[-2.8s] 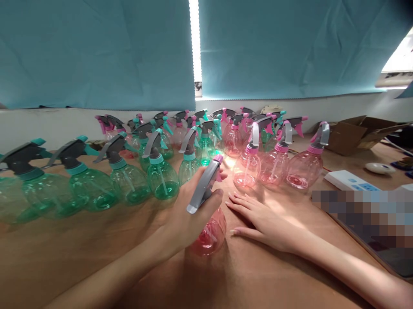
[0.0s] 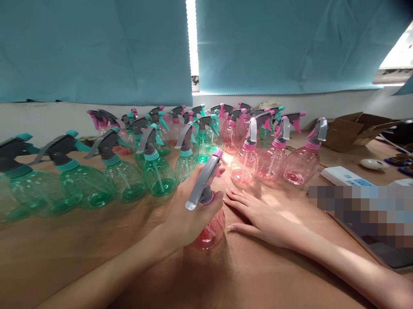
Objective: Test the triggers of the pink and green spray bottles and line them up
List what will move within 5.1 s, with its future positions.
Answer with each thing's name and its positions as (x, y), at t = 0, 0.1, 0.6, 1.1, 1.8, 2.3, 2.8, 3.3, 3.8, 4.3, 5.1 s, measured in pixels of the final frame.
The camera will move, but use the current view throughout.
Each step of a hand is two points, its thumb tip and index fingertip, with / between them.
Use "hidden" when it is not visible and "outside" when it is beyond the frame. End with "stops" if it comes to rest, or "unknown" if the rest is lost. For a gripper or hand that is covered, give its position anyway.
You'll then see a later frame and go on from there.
left hand: (218, 191)/(221, 174) (218, 192)/(220, 175) (219, 191)/(222, 178) (214, 197)/(218, 185) (216, 191)/(218, 172) (217, 192)/(219, 173) (217, 192)/(220, 172) (218, 192)/(221, 171) (217, 196)/(222, 182) (215, 194)/(218, 192) (218, 190)/(219, 171)

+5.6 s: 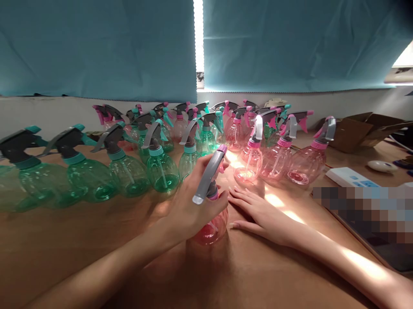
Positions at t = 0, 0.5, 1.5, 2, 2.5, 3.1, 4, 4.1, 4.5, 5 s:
pink spray bottle: (210, 208) (210, 207) (211, 206) (210, 206) (212, 208) (220, 211) (247, 207) (246, 201) (233, 167) (223, 159)
left hand: (222, 192)/(223, 161) (223, 187)/(223, 168) (227, 192)/(226, 172) (221, 192)/(225, 173) (220, 191)/(221, 182) (226, 183)/(225, 166) (254, 178)/(231, 151) (252, 184)/(229, 152) (225, 199)/(216, 172) (212, 203)/(209, 181)
right hand: (231, 228)/(226, 197) (232, 228)/(226, 197) (232, 228)/(225, 198) (232, 228)/(225, 197) (232, 228)/(225, 198) (234, 232)/(223, 193) (224, 212)/(229, 183) (226, 203)/(231, 175) (222, 176)/(230, 156) (216, 167)/(226, 154)

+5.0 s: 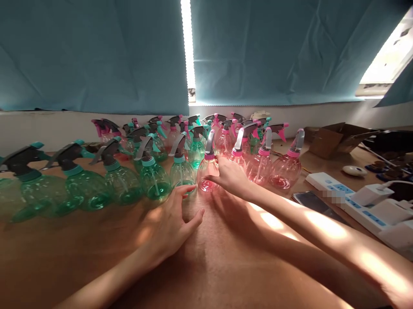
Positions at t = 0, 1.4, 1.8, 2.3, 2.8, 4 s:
pink spray bottle: (237, 159) (235, 166) (243, 181) (224, 221) (194, 225) (186, 209)
left hand: (198, 209)/(196, 189) (209, 208)/(207, 195) (217, 203)/(213, 192) (234, 208)/(224, 179) (205, 194)/(204, 181) (194, 185)/(191, 189)
right hand: (205, 176)/(214, 163) (228, 164)/(235, 158) (235, 181)/(242, 172) (214, 226)/(222, 204) (181, 243)/(195, 209) (211, 244)/(206, 207)

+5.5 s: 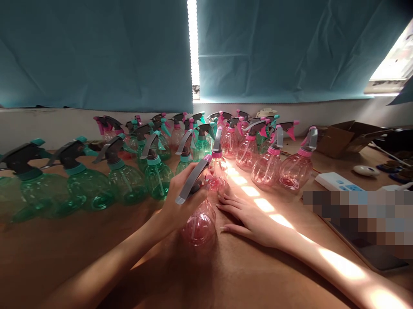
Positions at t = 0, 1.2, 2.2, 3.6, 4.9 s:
left hand: (206, 187)/(211, 170) (206, 186)/(205, 183) (204, 190)/(198, 195) (206, 188)/(199, 190) (203, 189)/(200, 190)
right hand: (222, 230)/(215, 206) (222, 233)/(216, 205) (223, 230)/(216, 204) (226, 218)/(222, 197) (226, 218)/(223, 196)

